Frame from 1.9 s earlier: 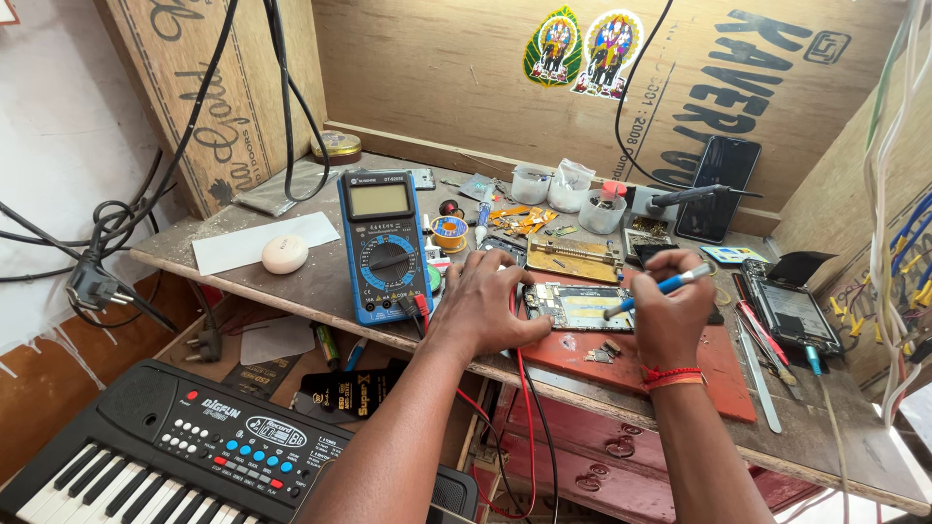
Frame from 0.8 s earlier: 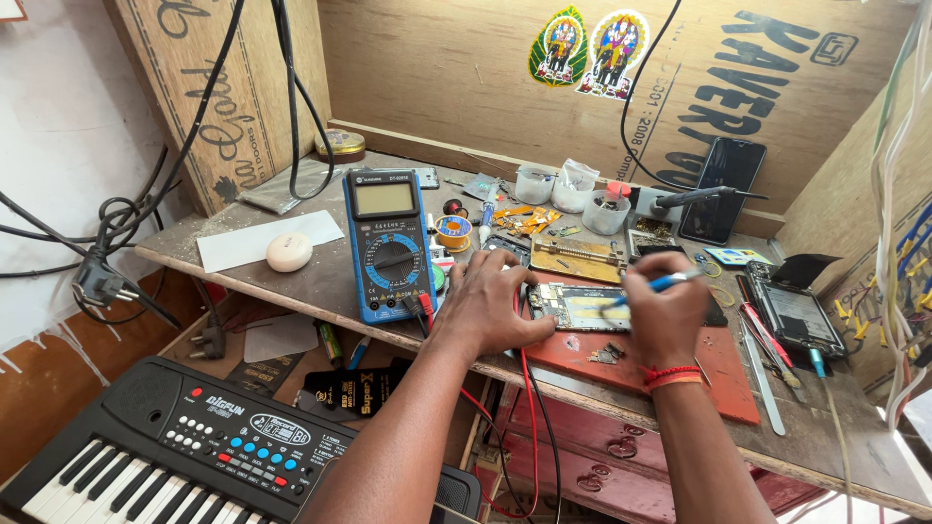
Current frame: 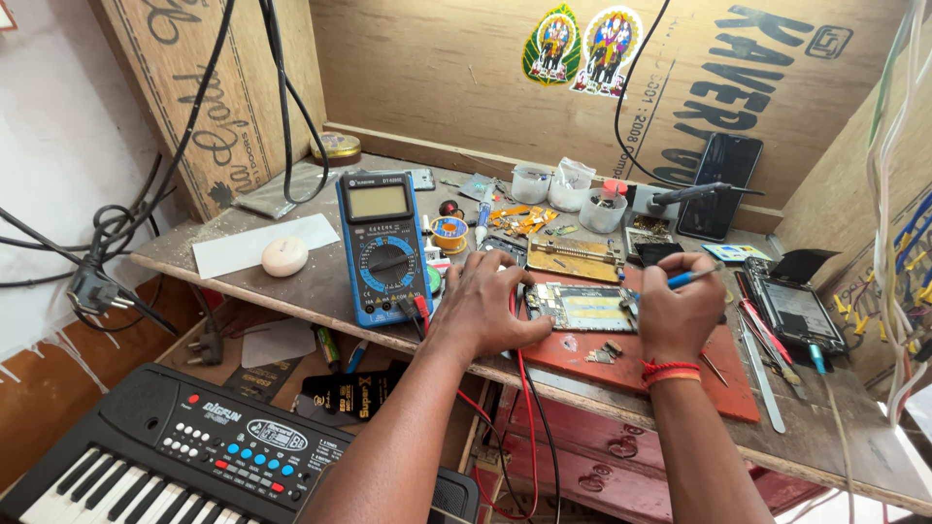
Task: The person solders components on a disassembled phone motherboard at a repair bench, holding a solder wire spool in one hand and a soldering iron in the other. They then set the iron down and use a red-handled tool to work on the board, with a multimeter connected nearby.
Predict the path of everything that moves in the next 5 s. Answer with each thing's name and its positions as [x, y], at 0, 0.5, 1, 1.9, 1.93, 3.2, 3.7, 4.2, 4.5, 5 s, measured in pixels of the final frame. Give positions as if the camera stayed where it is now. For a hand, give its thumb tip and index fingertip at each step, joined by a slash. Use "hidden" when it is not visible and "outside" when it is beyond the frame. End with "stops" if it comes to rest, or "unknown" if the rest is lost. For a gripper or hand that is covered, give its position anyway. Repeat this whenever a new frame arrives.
blue-handled cleaning brush tool: [676, 282] [668, 283] [664, 279] [633, 273] [636, 275] [626, 276] [631, 276] [662, 282] [677, 286] [675, 285]
right hand: [657, 266]/[662, 269] [651, 266]/[658, 266] [645, 266]/[651, 266] [609, 269]/[618, 263] [615, 267]/[624, 262] [602, 272]/[611, 264] [610, 269]/[621, 264] [644, 268]/[652, 265] [667, 269]/[673, 264] [666, 270]/[669, 267]

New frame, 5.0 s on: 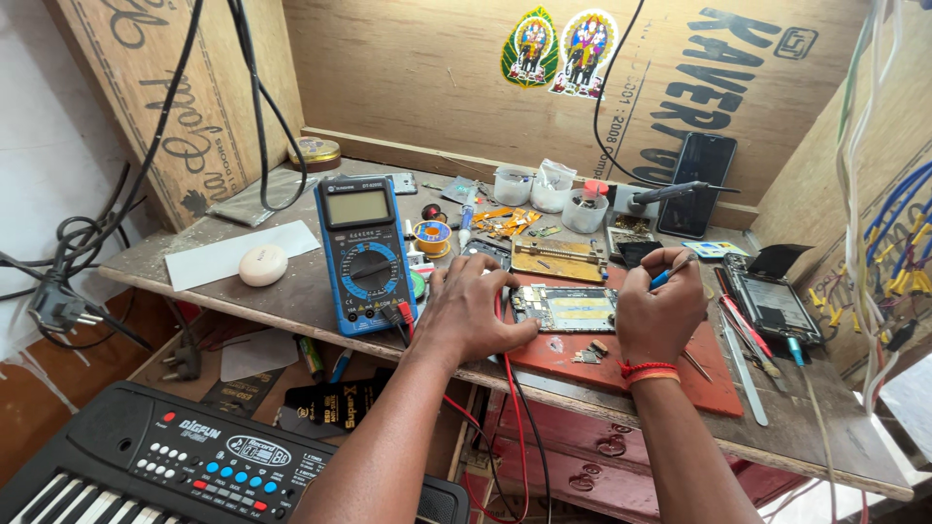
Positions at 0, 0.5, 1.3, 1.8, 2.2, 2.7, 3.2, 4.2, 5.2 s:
blue-handled cleaning brush tool: [657, 282] [604, 278] [655, 281] [627, 279] [661, 281] [611, 280] [659, 280] [654, 276] [639, 267]
right hand: [648, 268]/[650, 265] [583, 275]/[589, 268] [646, 268]/[642, 270] [612, 266]/[613, 263] [658, 271]/[650, 274] [590, 275]/[588, 266] [656, 272]/[648, 275] [642, 265]/[640, 265] [619, 255]/[632, 260]

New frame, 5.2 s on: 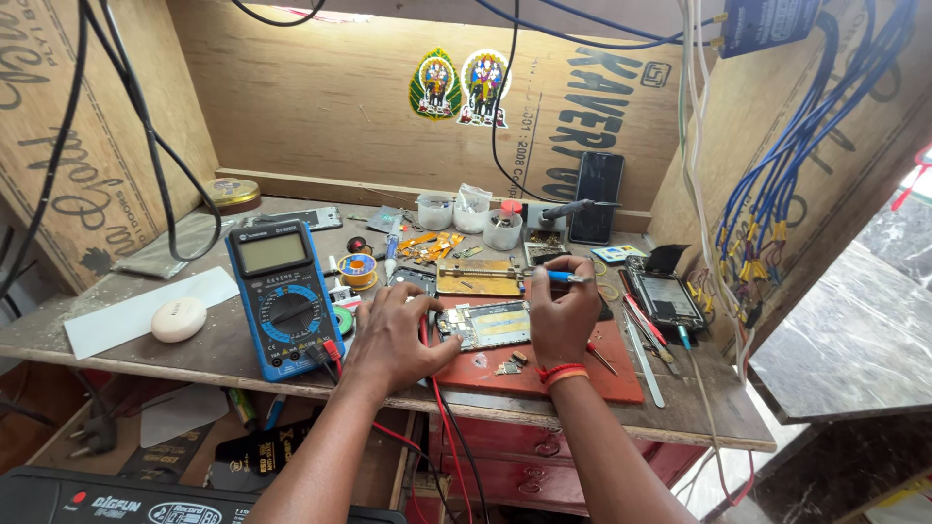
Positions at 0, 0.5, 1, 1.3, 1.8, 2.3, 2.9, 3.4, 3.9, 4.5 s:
blue-handled cleaning brush tool: [555, 277] [565, 258] [613, 293] [628, 326] [627, 334] [630, 337] stops
left hand: [456, 342]/[436, 310] [453, 344]/[434, 310] [453, 341]/[434, 308] [450, 342]/[432, 309] [450, 341]/[431, 308] [445, 328]/[423, 288] [435, 335]/[422, 290] [426, 325]/[412, 280] [462, 347]/[433, 289] [457, 364]/[438, 313]
right hand: [539, 266]/[551, 270] [546, 263]/[557, 248] [601, 302]/[620, 284] [619, 332]/[632, 311] [624, 329]/[632, 316] [570, 308]/[580, 309] [529, 310]/[538, 316] [538, 307]/[544, 313] [546, 302]/[551, 309] [551, 223]/[564, 225]

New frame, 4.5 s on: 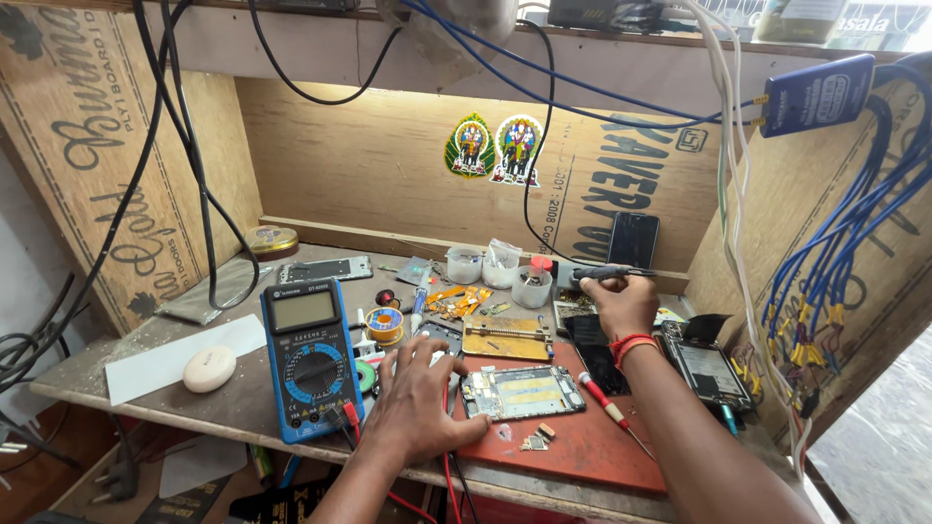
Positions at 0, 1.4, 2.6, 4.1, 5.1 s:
dark grey soldering iron: [603, 272] [573, 313] [589, 360] [605, 337] [603, 334]
right hand: [582, 278]/[595, 281] [579, 288]/[577, 313] [553, 353]/[555, 347] [564, 326]/[564, 348] [560, 329]/[558, 345]

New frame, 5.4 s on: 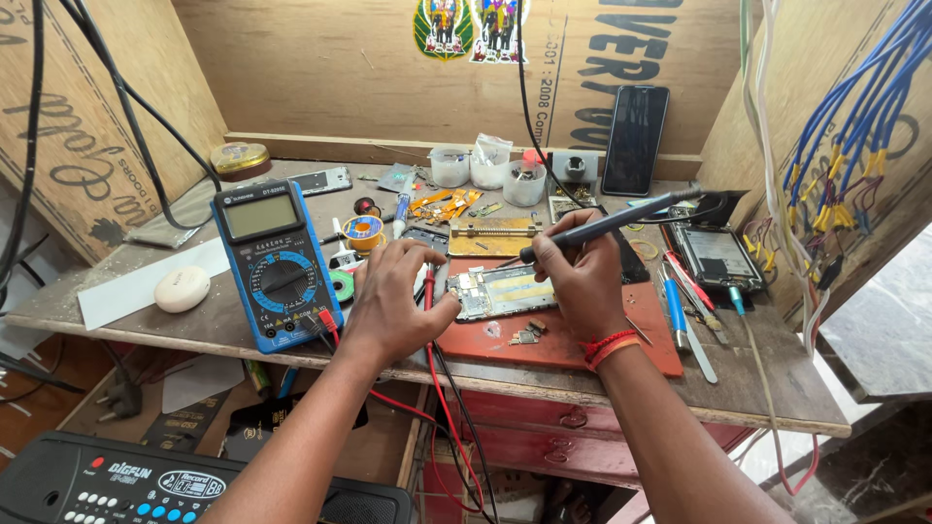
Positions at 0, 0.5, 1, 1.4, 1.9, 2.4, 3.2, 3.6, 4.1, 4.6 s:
orange and blue solder wire spool: [364, 233] [364, 233] [364, 233] [364, 233] [364, 233] [364, 233] [410, 182] [425, 213] [419, 234] [421, 257]
left hand: [449, 300]/[436, 261] [450, 298]/[432, 259] [464, 314]/[447, 273] [466, 314]/[448, 266] [429, 258]/[420, 234] [351, 244]/[359, 222] [417, 207]/[409, 171] [443, 220]/[419, 194] [441, 243]/[434, 217] [441, 266]/[431, 243]

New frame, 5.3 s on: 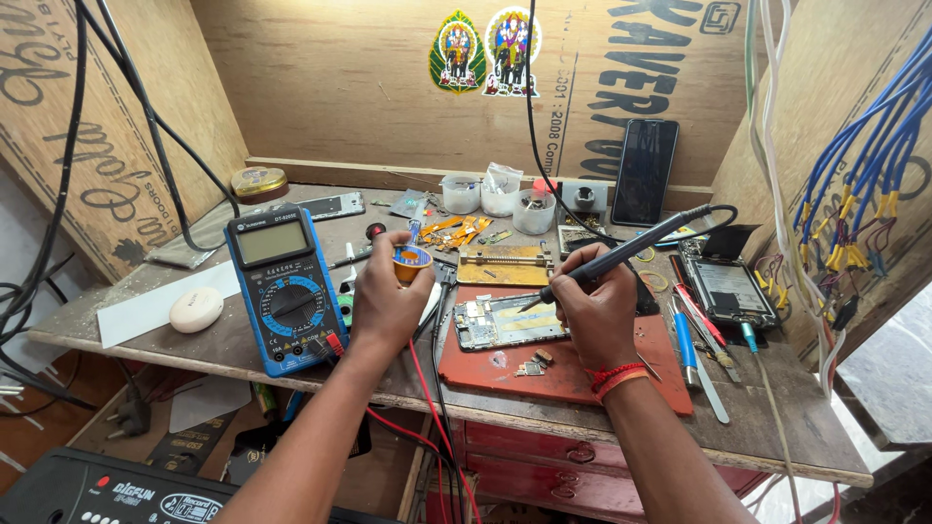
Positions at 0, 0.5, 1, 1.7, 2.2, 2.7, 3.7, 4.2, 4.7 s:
dark grey soldering iron: [616, 256] [618, 255] [619, 256] [622, 256] [602, 266] [594, 266] stops
orange and blue solder wire spool: [411, 263] [430, 291] stops
left hand: [427, 266]/[406, 238] [451, 301]/[444, 281] [454, 313]/[439, 279] [468, 312]/[447, 271] [470, 312]/[454, 272] [461, 303]/[447, 265] stops
right hand: [553, 273]/[564, 272] [554, 275]/[566, 271] [556, 274]/[565, 272] [560, 273]/[570, 270] [536, 287]/[538, 273] [535, 290]/[538, 278] [534, 297]/[536, 286] stops

